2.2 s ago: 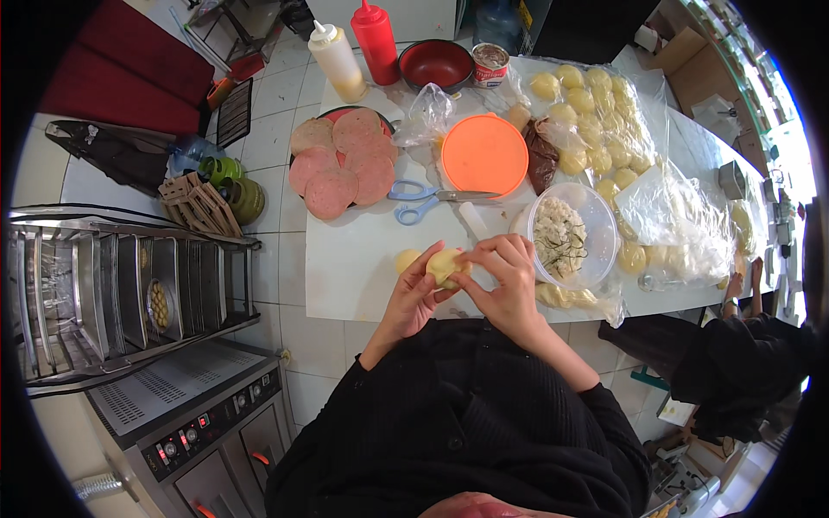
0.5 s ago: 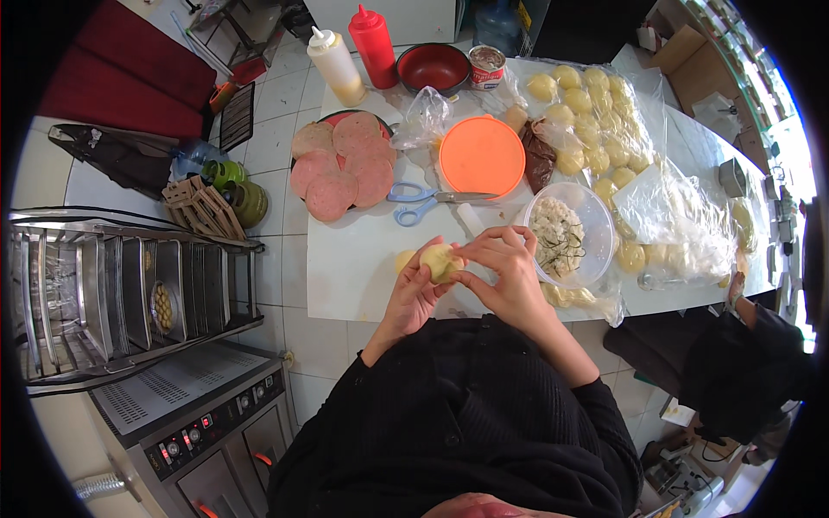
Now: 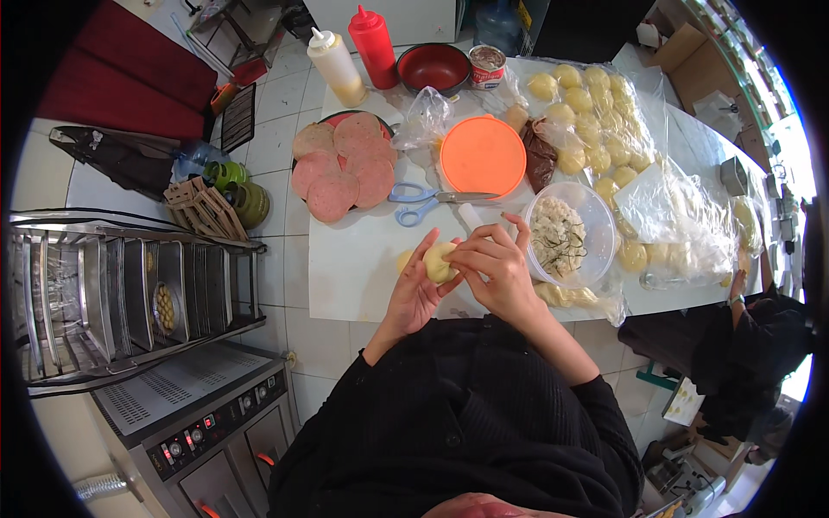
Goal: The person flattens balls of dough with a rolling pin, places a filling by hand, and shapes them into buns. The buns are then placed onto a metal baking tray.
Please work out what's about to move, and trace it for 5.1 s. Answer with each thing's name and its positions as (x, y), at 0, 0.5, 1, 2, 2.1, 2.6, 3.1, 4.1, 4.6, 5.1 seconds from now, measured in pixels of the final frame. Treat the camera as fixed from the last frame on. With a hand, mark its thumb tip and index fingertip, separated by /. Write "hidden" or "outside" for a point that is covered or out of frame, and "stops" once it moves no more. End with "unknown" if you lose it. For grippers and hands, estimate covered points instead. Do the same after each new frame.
round yellow dough bun: (440, 262) (438, 259) (438, 258) (442, 281) (442, 280) (438, 259) (437, 279) (376, 253) stops
left hand: (416, 263)/(435, 234) (421, 261)/(434, 231) (429, 266)/(430, 235) (419, 262)/(452, 267) (421, 262)/(452, 264) (426, 262)/(431, 237) (408, 278)/(430, 252) (378, 271)/(372, 236) (366, 278)/(341, 243) (301, 331)/(282, 312)
right hand: (458, 267)/(453, 257) (455, 261)/(452, 250) (453, 260)/(453, 254) (458, 281)/(454, 272) (459, 281)/(455, 272) (452, 263)/(454, 256) (450, 274)/(446, 238) (448, 273)/(444, 251) (386, 255)/(378, 228) (379, 266)/(379, 234)

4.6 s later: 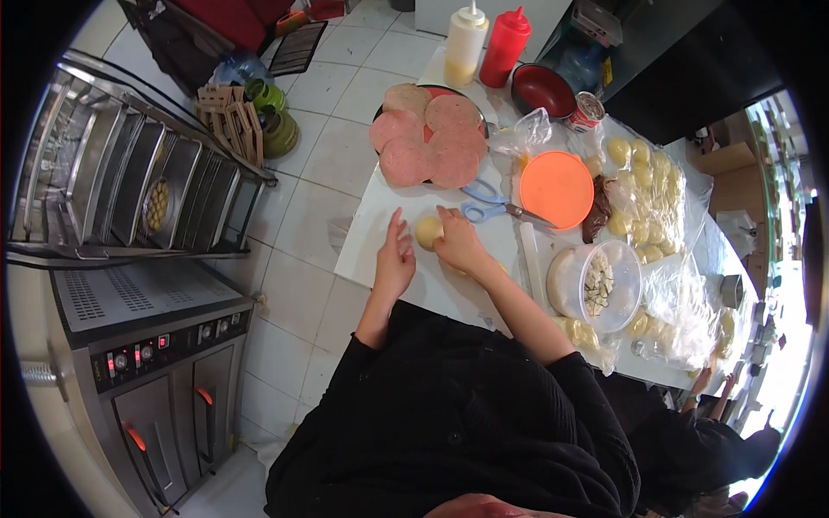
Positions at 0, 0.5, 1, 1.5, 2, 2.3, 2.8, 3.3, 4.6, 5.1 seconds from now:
round yellow dough bun: (429, 232) (428, 233) (411, 238) (434, 223) (501, 377) (510, 386) (467, 343) (446, 280) (446, 294) (446, 294)
round yellow dough bun: (492, 276) (492, 276) (492, 276) (492, 276) (492, 276) (492, 276) (492, 276) (492, 276) (492, 276) (526, 263)
metal baking tray: hidden hidden hidden (403, 313) (437, 306) (436, 317) (409, 347) (415, 345) hidden (417, 343)
left hand: (408, 253)/(400, 209) (314, 280)/(301, 253) (293, 279)/(286, 255) (327, 295)/(324, 283) (436, 277)/(433, 274) (410, 314)/(411, 310) (378, 407)/(386, 397) (375, 424)/(379, 418) unknown
right hand: (437, 239)/(439, 210) (424, 246)/(436, 215) (419, 254)/(402, 224) (436, 239)/(432, 212) (516, 385)/(498, 356) (515, 387)/(507, 369) (465, 352)/(464, 332) (448, 289)/(444, 270) (491, 296)/(497, 267) (519, 276)/(528, 247)

